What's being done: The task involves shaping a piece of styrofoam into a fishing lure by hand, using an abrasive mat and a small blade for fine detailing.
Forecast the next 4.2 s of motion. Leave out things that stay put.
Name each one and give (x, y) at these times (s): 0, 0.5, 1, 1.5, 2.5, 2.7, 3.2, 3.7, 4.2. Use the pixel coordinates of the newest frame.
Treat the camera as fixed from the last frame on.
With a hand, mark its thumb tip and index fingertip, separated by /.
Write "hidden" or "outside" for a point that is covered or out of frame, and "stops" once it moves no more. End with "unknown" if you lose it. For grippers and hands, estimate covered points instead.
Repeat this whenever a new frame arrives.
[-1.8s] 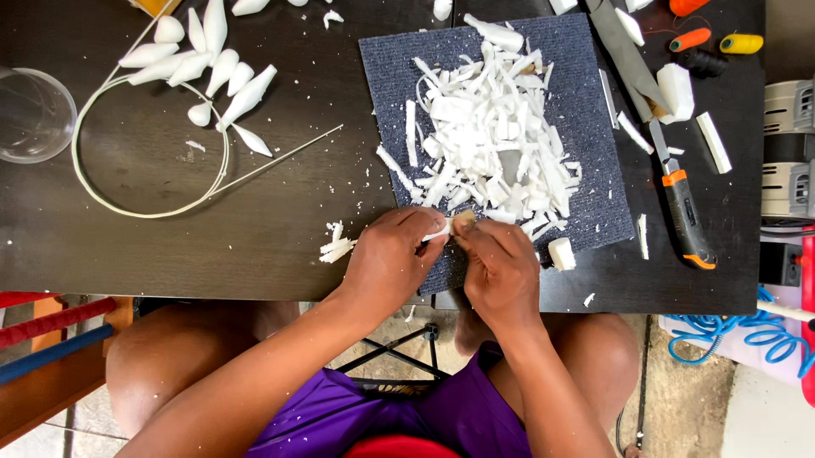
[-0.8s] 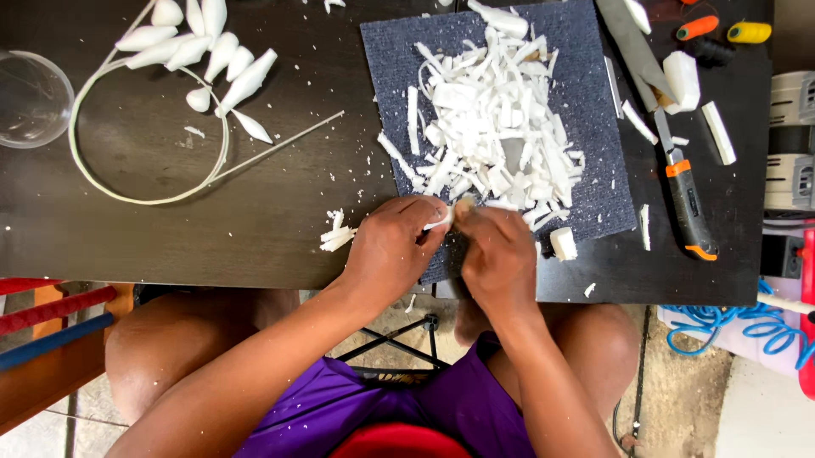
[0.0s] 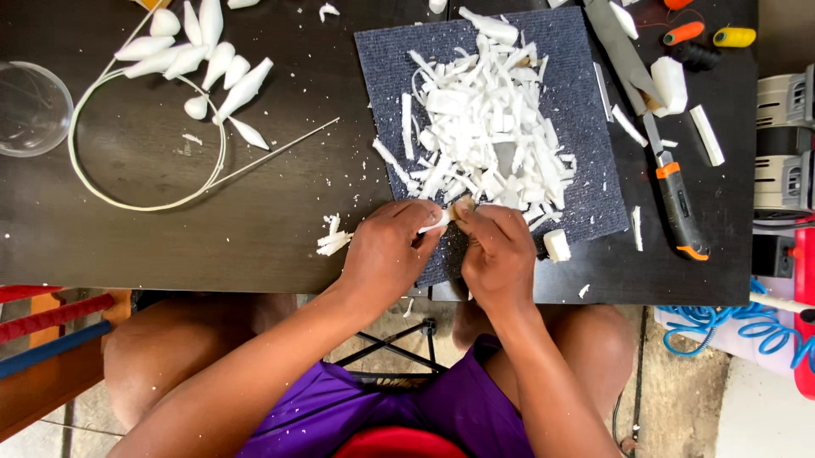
white tapered styrofoam lure: (434, 223) (435, 223) (455, 218) (454, 226) (459, 226) (456, 226) (456, 225) (457, 221) (451, 226)
small folded piece of sandpaper: (462, 207) (462, 209) (500, 206) (490, 215) (480, 213) (473, 217) (471, 214) (488, 206) (470, 215)
left hand: (438, 226)/(432, 226) (438, 225)/(434, 223) (452, 227)/(457, 204) (448, 233)/(453, 223) (449, 231)/(448, 240) (450, 232)/(446, 240) (449, 230)/(444, 242) (452, 227)/(453, 221) (450, 234)/(444, 221)
right hand: (482, 222)/(458, 218) (480, 222)/(457, 219) (522, 210)/(507, 206) (501, 224)/(494, 215) (477, 227)/(471, 217) (470, 232)/(463, 229) (482, 228)/(469, 224) (500, 218)/(493, 204) (473, 233)/(467, 217)

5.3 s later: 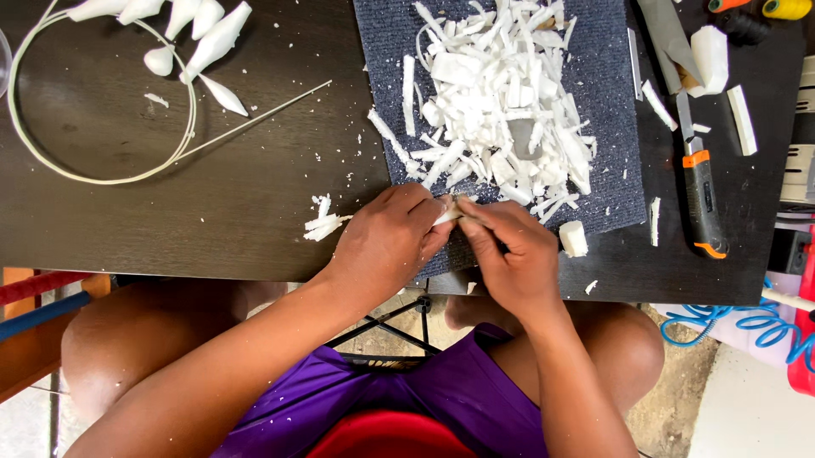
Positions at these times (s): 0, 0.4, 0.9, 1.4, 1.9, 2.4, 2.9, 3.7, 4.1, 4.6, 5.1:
small folded piece of sandpaper: (462, 202) (510, 216) (490, 206) (463, 203) (465, 199) (463, 198) (462, 199) (466, 197) (466, 197) (466, 196) (497, 188)
right hand: (471, 224)/(461, 207) (507, 211)/(503, 215) (479, 217)/(487, 208) (461, 224)/(456, 206) (470, 213)/(460, 205) (470, 215)/(459, 207) (475, 215)/(461, 206) (479, 213)/(468, 202) (480, 218)/(465, 207) (487, 211)/(469, 201) (518, 203)/(506, 184)

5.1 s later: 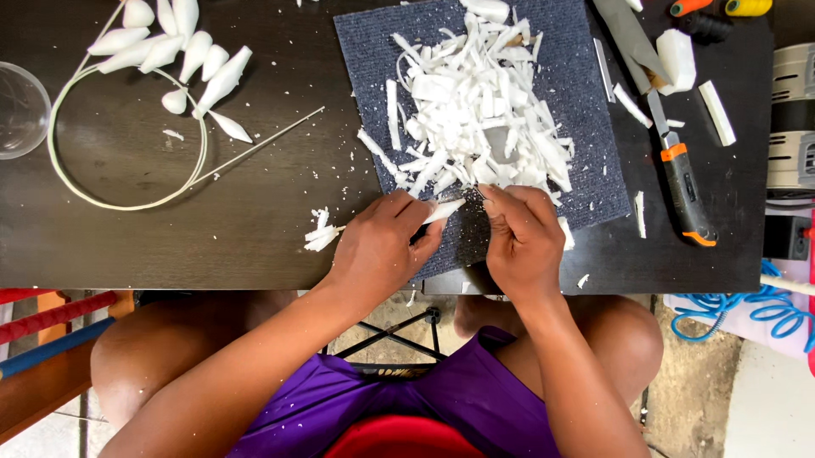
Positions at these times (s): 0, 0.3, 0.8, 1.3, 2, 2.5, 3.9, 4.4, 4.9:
small folded piece of sandpaper: (479, 191) (466, 195) (464, 193) (458, 198) (460, 193) (474, 177) (468, 189) (470, 192) (482, 182)
right hand: (500, 203)/(486, 187) (476, 215)/(466, 194) (485, 219)/(464, 203) (485, 219)/(457, 205) (486, 219)/(459, 206) (488, 205)/(473, 187) (494, 214)/(470, 197) (495, 211)/(469, 202) (510, 207)/(490, 190)

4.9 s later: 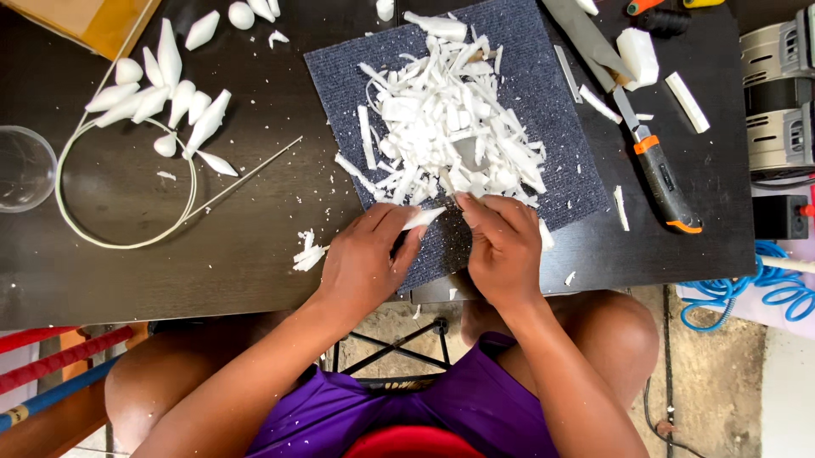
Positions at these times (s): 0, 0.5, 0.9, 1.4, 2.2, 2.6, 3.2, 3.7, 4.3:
white tapered styrofoam lure: (422, 219) (417, 193) (447, 195) (471, 215) (427, 212) (421, 218) (415, 218) (418, 220) (409, 224)
small folded piece of sandpaper: (452, 191) (470, 184) (480, 193) (499, 219) (454, 208) (449, 211) (446, 210) (437, 212) (425, 215)
left hand: (418, 230)/(418, 214) (396, 208)/(420, 180) (425, 211)/(445, 178) (449, 220)/(455, 189) (429, 222)/(428, 198) (419, 230)/(419, 210) (415, 229)/(415, 209) (419, 227)/(417, 218) (418, 229)/(416, 221)
right hand: (481, 211)/(460, 198) (479, 219)/(473, 197) (487, 220)/(482, 195) (495, 240)/(499, 214) (465, 223)/(463, 203) (452, 225)/(449, 212) (455, 227)/(449, 207) (452, 236)/(437, 225) (446, 242)/(422, 224)

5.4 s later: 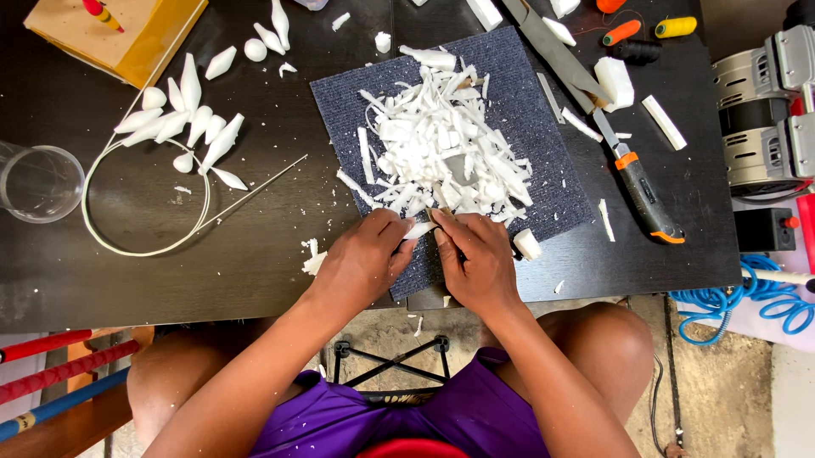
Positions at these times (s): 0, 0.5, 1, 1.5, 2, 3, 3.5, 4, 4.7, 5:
small folded piece of sandpaper: (434, 216) (428, 218) (442, 197) (436, 216) (429, 211) (433, 213) (427, 217) stops
right hand: (441, 233)/(432, 213) (450, 238)/(428, 230) (472, 219)/(453, 204) (436, 234)/(432, 231) (438, 235)/(429, 217) (451, 236)/(433, 230) (449, 240)/(428, 234) stops

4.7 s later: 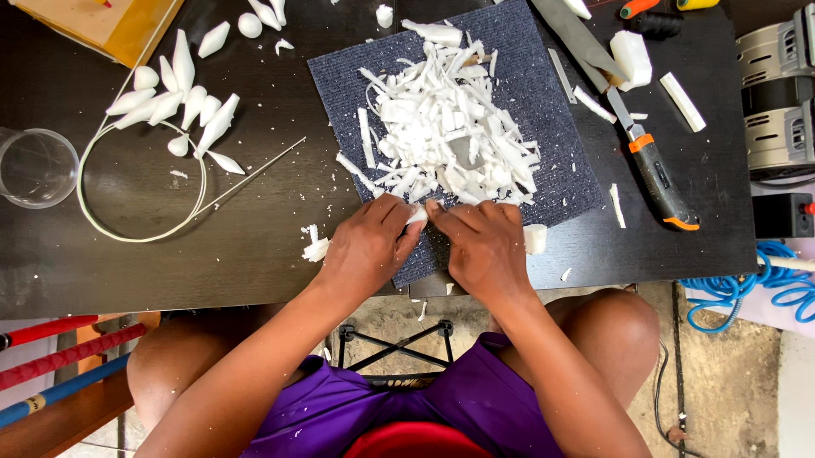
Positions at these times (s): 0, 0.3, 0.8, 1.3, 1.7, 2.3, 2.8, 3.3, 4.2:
small folded piece of sandpaper: (432, 204) (432, 203) (448, 196) (442, 196) (439, 197) (432, 200) (449, 198) (442, 198) (441, 194)
right hand: (458, 230)/(434, 225) (458, 229)/(434, 220) (458, 215)/(447, 198) (451, 222)/(441, 203) (446, 224)/(435, 207) (447, 228)/(430, 210) (464, 223)/(448, 207) (450, 225)/(439, 214) (448, 218)/(438, 202)

